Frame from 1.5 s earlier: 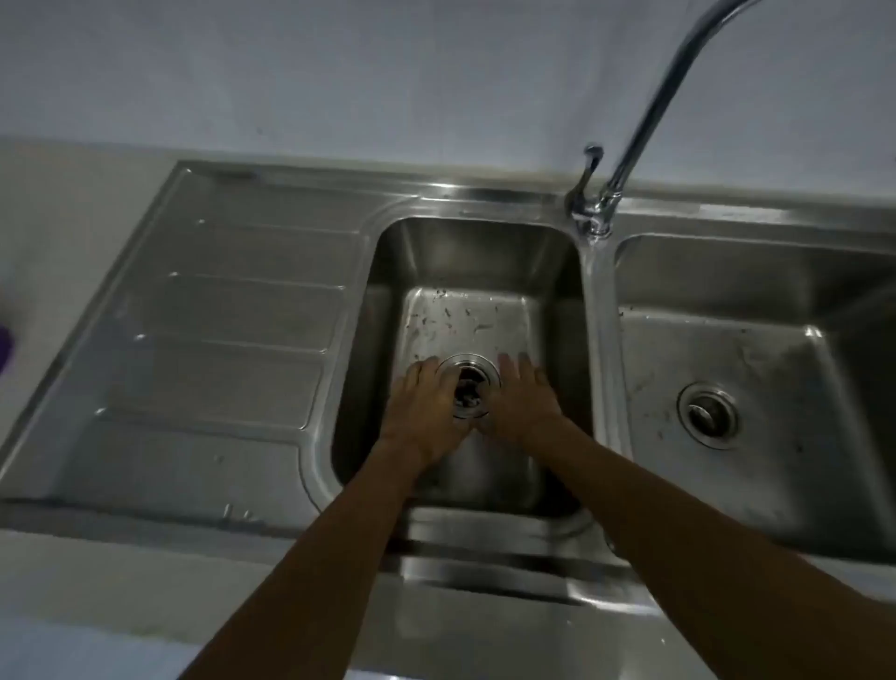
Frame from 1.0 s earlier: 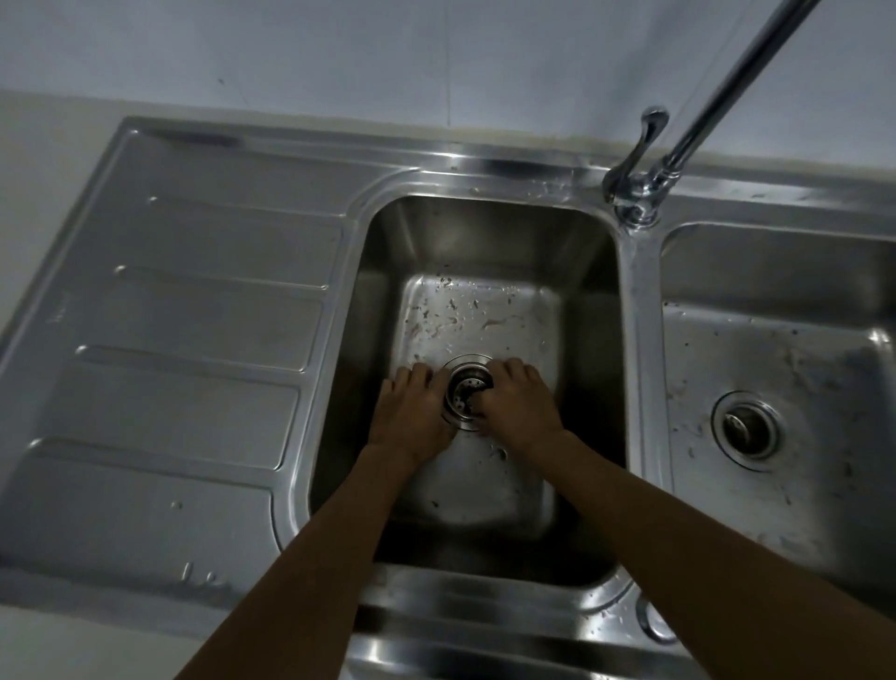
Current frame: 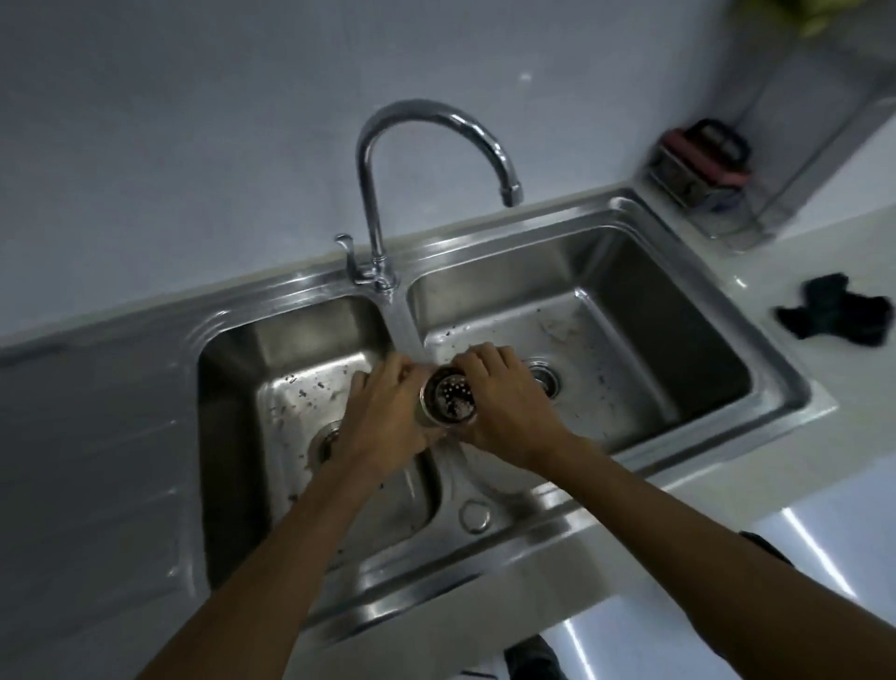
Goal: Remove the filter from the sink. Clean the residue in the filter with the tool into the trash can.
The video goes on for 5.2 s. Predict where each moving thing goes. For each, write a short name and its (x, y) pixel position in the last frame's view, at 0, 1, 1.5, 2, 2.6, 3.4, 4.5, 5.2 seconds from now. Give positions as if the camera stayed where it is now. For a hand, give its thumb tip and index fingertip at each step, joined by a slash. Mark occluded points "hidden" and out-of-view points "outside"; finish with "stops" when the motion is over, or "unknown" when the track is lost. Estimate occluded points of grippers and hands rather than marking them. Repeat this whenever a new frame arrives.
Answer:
perforated metal sink filter: (449, 397) (547, 401) (549, 399) (549, 399) (549, 399) (549, 399) (549, 399) (542, 421)
perforated metal sink filter: (542, 380) (542, 380) (540, 385) (574, 409) (572, 423) (579, 415) (566, 423) (566, 423)
thin red brush: hidden hidden hidden (754, 212) (754, 212) (754, 212) (764, 216) (590, 396)
left hand: (454, 431)/(438, 367) (554, 429)/(517, 370) (567, 394)/(529, 360) (593, 407)/(569, 375) (594, 421)/(569, 386) (623, 395)/(589, 345) (714, 320)/(673, 276) (546, 446)/(523, 396)
right hand: (447, 430)/(457, 364) (561, 419)/(546, 370) (554, 390)/(550, 378) (594, 412)/(583, 378) (594, 419)/(580, 382) (625, 375)/(610, 345) (779, 241)/(772, 222) (601, 385)/(594, 386)

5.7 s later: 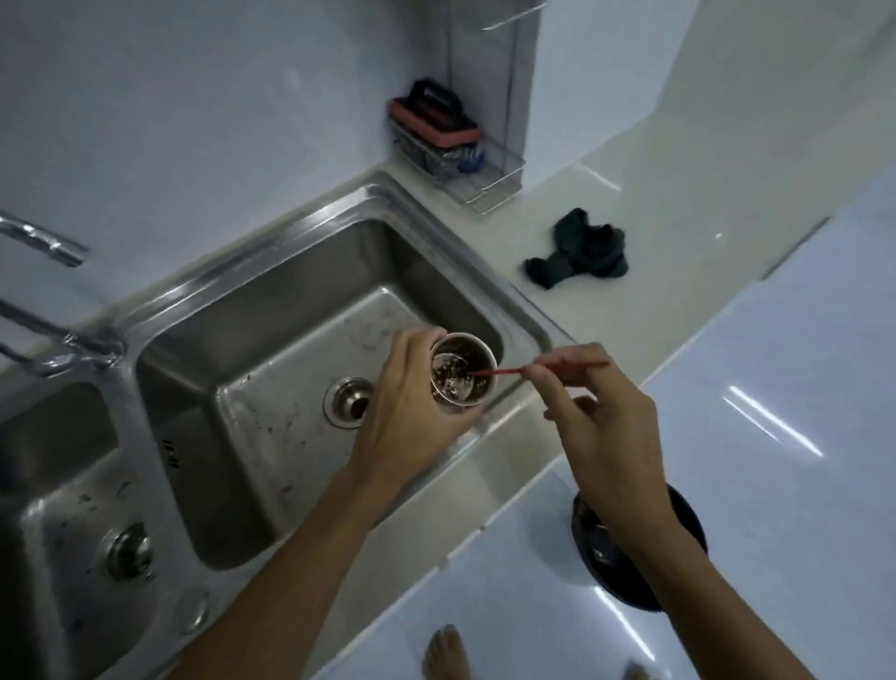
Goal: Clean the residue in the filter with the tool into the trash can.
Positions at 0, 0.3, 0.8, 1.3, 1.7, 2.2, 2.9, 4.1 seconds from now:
perforated metal sink filter: (461, 370) (752, 411) (713, 501) (672, 516) (672, 521) (671, 529) (683, 528) (681, 535)
thin red brush: (535, 369) (812, 444) (750, 532) (706, 541) (708, 546) (701, 558) (708, 552) (710, 566)
left hand: (490, 404)/(449, 337) (766, 456)/(732, 375) (717, 528)/(701, 478) (674, 541)/(668, 495) (671, 545)/(669, 496) (671, 555)/(669, 508) (685, 555)/(676, 507) (676, 555)/(675, 514)
right hand: (535, 371)/(538, 368) (820, 443)/(822, 445) (748, 528)/(747, 525) (712, 543)/(709, 540) (706, 544)/(704, 541) (702, 556)/(699, 553) (715, 556)/(715, 552) (711, 562)/(712, 562)

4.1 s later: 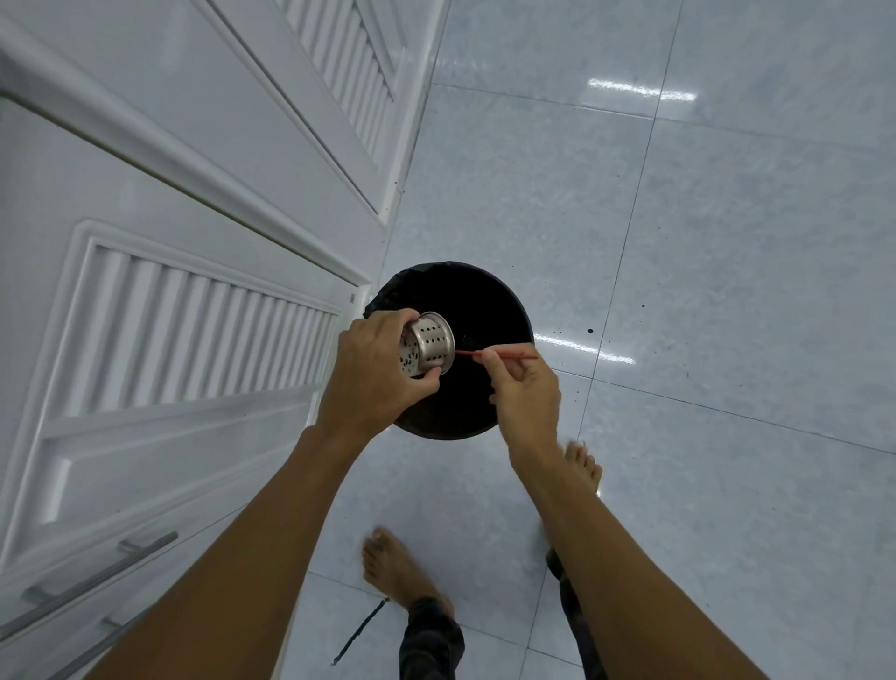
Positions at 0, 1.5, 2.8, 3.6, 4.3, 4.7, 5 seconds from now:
perforated metal sink filter: (427, 345) (411, 342) outside outside outside hidden hidden
perforated metal sink filter: hidden hidden outside outside hidden (411, 261) (438, 315)
thin red brush: (489, 353) (510, 345) hidden hidden hidden (475, 299) (488, 343)
left hand: (437, 375)/(413, 319) (439, 372)/(397, 322) outside outside unknown
right hand: (485, 349)/(487, 348) (516, 341)/(519, 343) unknown

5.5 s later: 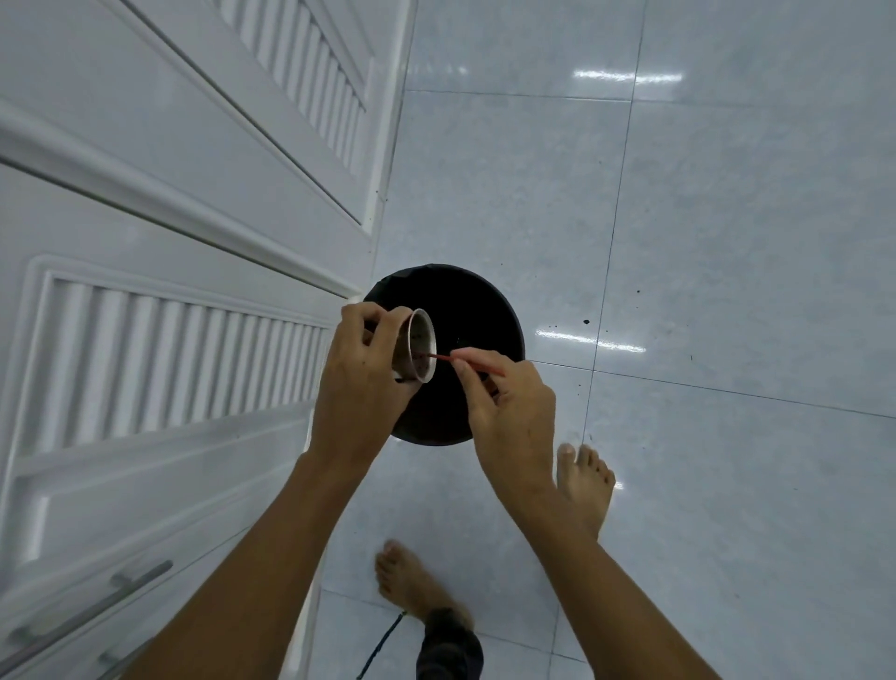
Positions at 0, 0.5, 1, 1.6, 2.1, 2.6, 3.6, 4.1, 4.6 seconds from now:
perforated metal sink filter: (413, 346) (403, 365) (420, 368) (422, 365) (396, 347) (391, 356) (371, 350) hidden outside
thin red brush: (459, 360) (464, 372) (477, 380) (475, 381) (444, 366) (441, 369) (486, 340) hidden hidden
left hand: (422, 373)/(398, 318) (417, 390)/(388, 339) (431, 399)/(402, 342) (439, 395)/(408, 337) (428, 367)/(383, 318) (411, 382)/(381, 329) (410, 370)/(356, 331) unknown
right hand: (464, 363)/(460, 348) (462, 366)/(455, 362) (474, 374)/(467, 372) (467, 379)/(459, 373) (439, 365)/(431, 355) (442, 365)/(439, 355) (494, 340)/(488, 331) unknown

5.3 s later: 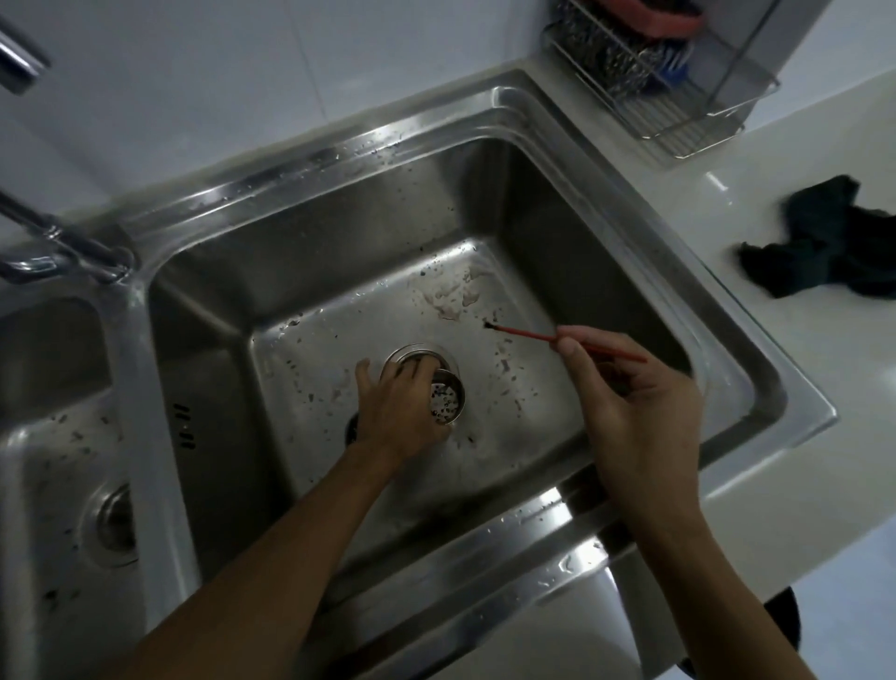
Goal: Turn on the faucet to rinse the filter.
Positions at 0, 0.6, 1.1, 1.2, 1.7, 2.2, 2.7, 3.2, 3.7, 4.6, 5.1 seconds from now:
perforated metal sink filter: (440, 397) (438, 395) (437, 394) (437, 394) (437, 394) (437, 394) (437, 394) (411, 395) (419, 388) (397, 358) (441, 436)
thin red brush: (561, 341) (811, 108) outside (768, 9) hidden hidden hidden hidden hidden (660, 71) (660, 71)
chrome faucet lever: (21, 268) (21, 268) (21, 268) (21, 268) (21, 268) outside outside outside stops
left hand: (457, 420)/(436, 361) (629, 234)/(555, 180) (727, 157)/(643, 114) (713, 161)/(635, 120) (586, 230)/(508, 190) outside (6, 266)/outside (214, 379)/(195, 319) (234, 350)/(193, 308) (243, 355)/(203, 313) (241, 354)/(203, 312)
right hand: (570, 351)/(561, 330) (739, 173)/(735, 124) (755, 37)/(734, 43) (739, 54)/(721, 56) (664, 78)/outside (98, 264)/(99, 264) (64, 267)/(32, 249) (364, 404)/(374, 360) (390, 391)/(407, 342) (389, 331)/(378, 365) (442, 480)/(437, 387)

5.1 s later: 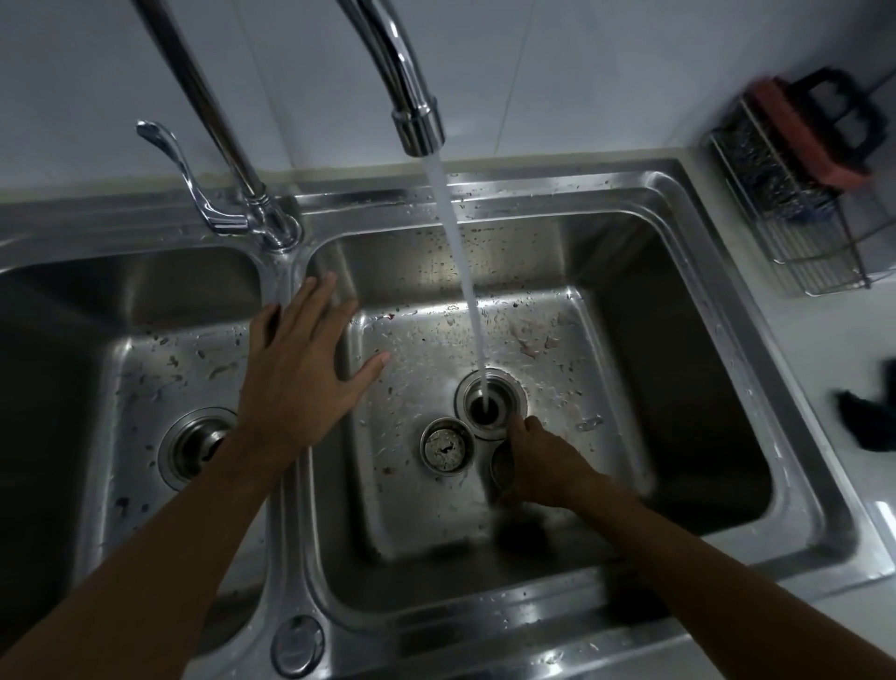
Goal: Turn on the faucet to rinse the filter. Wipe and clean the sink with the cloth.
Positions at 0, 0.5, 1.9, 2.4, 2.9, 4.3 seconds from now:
perforated metal sink filter: (445, 446) (464, 418) (483, 408) (441, 447) stops
left hand: (384, 353)/(350, 300) (382, 353)/(348, 301) (379, 353)/(347, 303) (380, 350)/(345, 299) (155, 124)/(103, 75) outside/(839, 408)
right hand: (500, 507)/(510, 419) (455, 444)/(473, 386) (461, 436)/(490, 405) (430, 479)/(449, 398) (267, 226)/(263, 220) outside

